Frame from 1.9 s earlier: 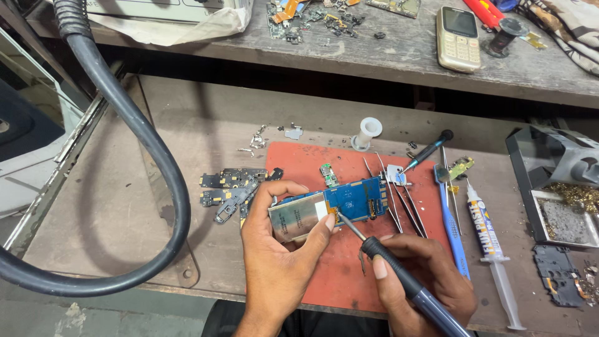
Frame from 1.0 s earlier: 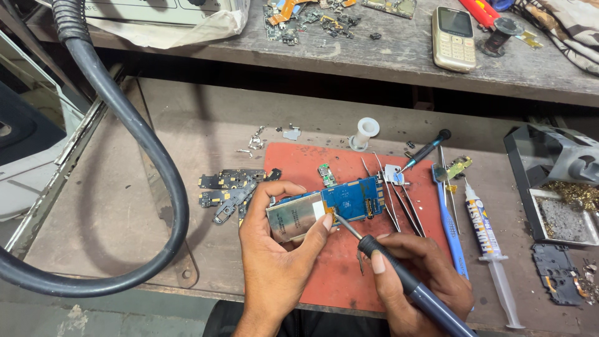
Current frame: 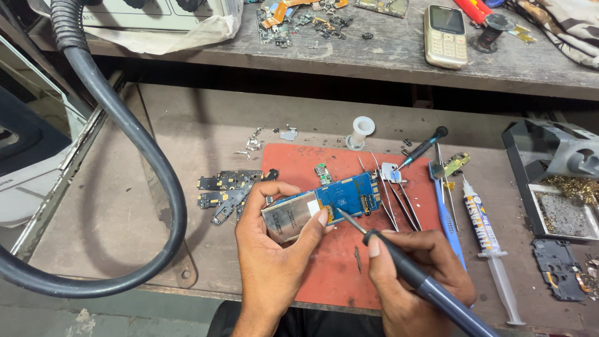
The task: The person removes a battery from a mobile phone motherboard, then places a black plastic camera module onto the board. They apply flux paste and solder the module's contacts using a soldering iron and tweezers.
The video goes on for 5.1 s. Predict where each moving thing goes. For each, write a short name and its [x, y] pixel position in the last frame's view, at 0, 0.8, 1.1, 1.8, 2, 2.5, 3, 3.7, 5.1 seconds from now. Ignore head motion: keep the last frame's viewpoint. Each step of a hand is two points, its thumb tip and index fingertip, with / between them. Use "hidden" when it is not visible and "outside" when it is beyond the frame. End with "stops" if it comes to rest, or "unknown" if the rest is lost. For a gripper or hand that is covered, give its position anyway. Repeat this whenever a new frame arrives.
blue phone circuit board with screen: [328, 204] [326, 205] [327, 204] [325, 203] [327, 202] [330, 196] [333, 190] [348, 201] [359, 206]
soldering iron: [417, 280] [410, 282] [411, 282] [437, 270] [444, 265] [442, 264] [443, 263] [452, 259] [452, 259]
left hand: [324, 214]/[299, 194] [323, 214]/[297, 197] [324, 214]/[297, 198] [323, 215]/[296, 196] [315, 213]/[302, 186] [296, 241]/[307, 181] [314, 241]/[312, 178] [329, 246]/[326, 191] [319, 253]/[329, 187]
right hand: [377, 242]/[388, 241] [367, 242]/[378, 240] [369, 243]/[380, 239] [416, 229]/[421, 214] [419, 222]/[425, 205] [404, 225]/[417, 204] [407, 227]/[424, 203] [424, 220]/[443, 196] [416, 222]/[447, 197]

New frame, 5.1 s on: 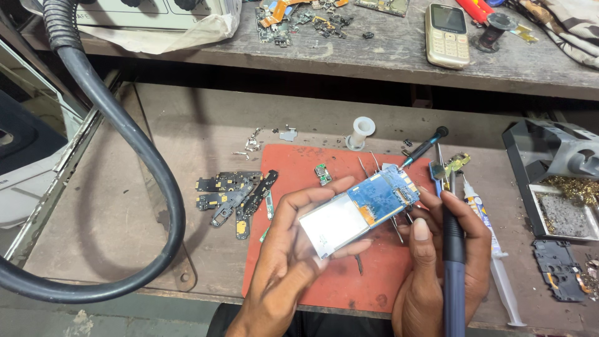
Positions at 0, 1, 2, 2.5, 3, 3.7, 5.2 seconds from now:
blue phone circuit board with screen: [360, 208] [336, 217] [328, 204] [320, 207] [329, 212] [335, 218] [335, 202]
soldering iron: [454, 261] [440, 263] [441, 265] [438, 265] [476, 260] [539, 250] [541, 218]
left hand: [320, 256]/[330, 188] [351, 243]/[326, 189] [307, 208]/[324, 192] [295, 202]/[330, 207] [304, 208]/[331, 207] [314, 212]/[336, 216] [313, 202]/[333, 204]
right hand: [417, 224]/[449, 199] [405, 229]/[424, 201] [405, 231]/[424, 202] [405, 231]/[419, 203] [491, 236]/[447, 202] [541, 225]/[511, 204] [547, 195]/[517, 176]

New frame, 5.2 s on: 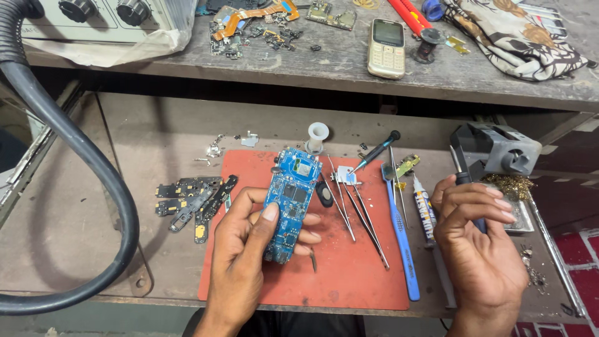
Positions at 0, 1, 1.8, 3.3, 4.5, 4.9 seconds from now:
blue phone circuit board with screen: [289, 203] [287, 202] [276, 206] [289, 211] [341, 193] [336, 196]
soldering iron: [474, 211] [452, 237] stops
left hand: [267, 204]/[289, 206] [272, 204]/[287, 203] [264, 209]/[282, 203] [277, 217]/[291, 210] [248, 197]/[245, 210] [276, 260]/[273, 195]
right hand: [482, 191]/[458, 174] [443, 192]/[425, 193] [320, 218]/[322, 183] [307, 219]/[307, 203] [349, 206]/[359, 177] [346, 209]/[356, 181]

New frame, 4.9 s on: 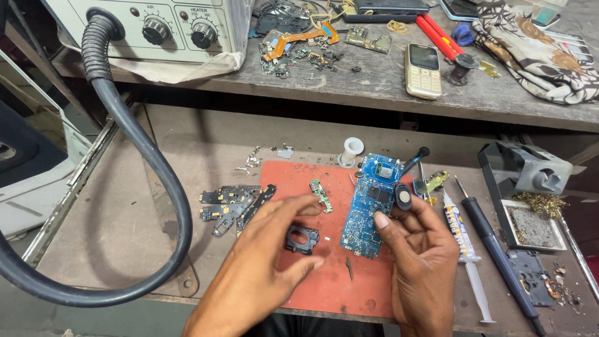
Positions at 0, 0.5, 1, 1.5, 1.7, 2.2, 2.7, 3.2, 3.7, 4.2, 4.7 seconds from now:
blue phone circuit board with screen: [371, 206] [361, 209] [355, 211] [353, 216] [353, 218] [353, 217] [353, 218] [352, 218] [346, 215] [343, 217] [342, 224]
black plastic module with oval opening: [301, 240] [303, 241] [304, 239] [310, 241] [313, 231] [325, 219] [324, 218] [326, 220] [363, 226] [360, 214] [345, 206]
left hand: [319, 263]/[316, 203] [298, 259]/[309, 212] [304, 255]/[311, 210] [305, 247]/[313, 227] [296, 238]/[303, 221] [313, 235]/[314, 192] [325, 242]/[319, 197] [332, 245]/[321, 202] [375, 254]/[350, 207] [371, 235]/[345, 198] [356, 226]/[328, 194]
right hand: [381, 218]/[389, 192] [370, 223]/[378, 200] [363, 224]/[371, 199] [363, 228]/[371, 204] [363, 230]/[372, 206] [362, 230]/[370, 205] [362, 230]/[369, 206] [362, 233]/[371, 206] [360, 242]/[376, 206] [359, 237]/[375, 209] [356, 238]/[373, 204]

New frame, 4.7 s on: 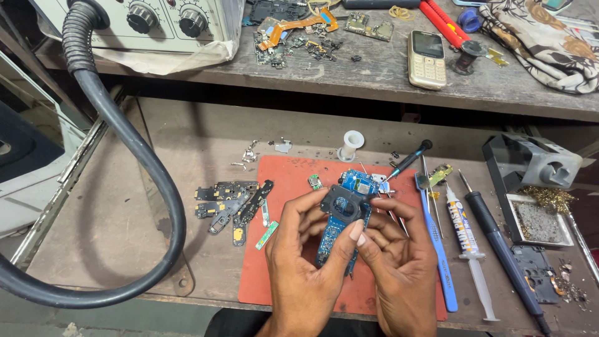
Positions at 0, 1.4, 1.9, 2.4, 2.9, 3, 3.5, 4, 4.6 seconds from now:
black plastic module with oval opening: [345, 205] [361, 220] [369, 223] [370, 223] [359, 203] [357, 201] [351, 193] stops
left hand: [357, 227]/[327, 192] [377, 244]/[343, 199] [379, 249]/[349, 200] [380, 246]/[350, 201] [370, 228]/[339, 193] [370, 226]/[335, 189] [365, 213]/[330, 187] stops
right hand: [357, 238]/[375, 201] [364, 239]/[375, 194] [351, 236]/[372, 191] [351, 235]/[374, 187] [351, 238]/[377, 188] stops

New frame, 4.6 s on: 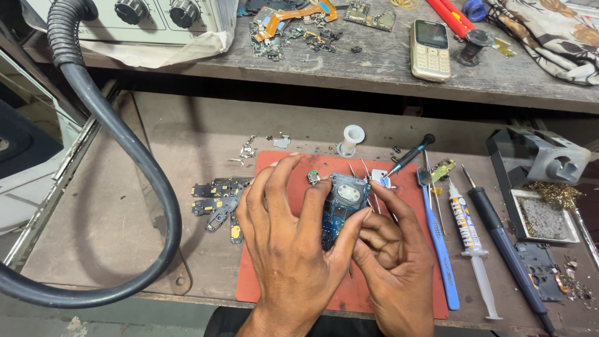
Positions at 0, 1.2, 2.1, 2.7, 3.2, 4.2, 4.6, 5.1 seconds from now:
blue phone circuit board with screen: [340, 221] [339, 230] [338, 239] [340, 241] [341, 242] [336, 243] [337, 243] [343, 248]
black plastic module with oval opening: [348, 192] [344, 196] [347, 208] [350, 212] [352, 214] [346, 210] [346, 207] [354, 207]
left hand: [362, 213]/[325, 184] [344, 213]/[334, 168] [345, 223]/[338, 187] [342, 228]/[340, 192] [341, 226]/[342, 197] [331, 219]/[334, 196] [330, 214]/[336, 193] [339, 216]/[344, 194]
right hand: [350, 240]/[379, 187] [346, 240]/[373, 187] [365, 222]/[363, 203] [369, 224]/[366, 207] [370, 228]/[366, 213] [363, 232]/[364, 208] [358, 231]/[359, 214] [368, 230]/[367, 214]

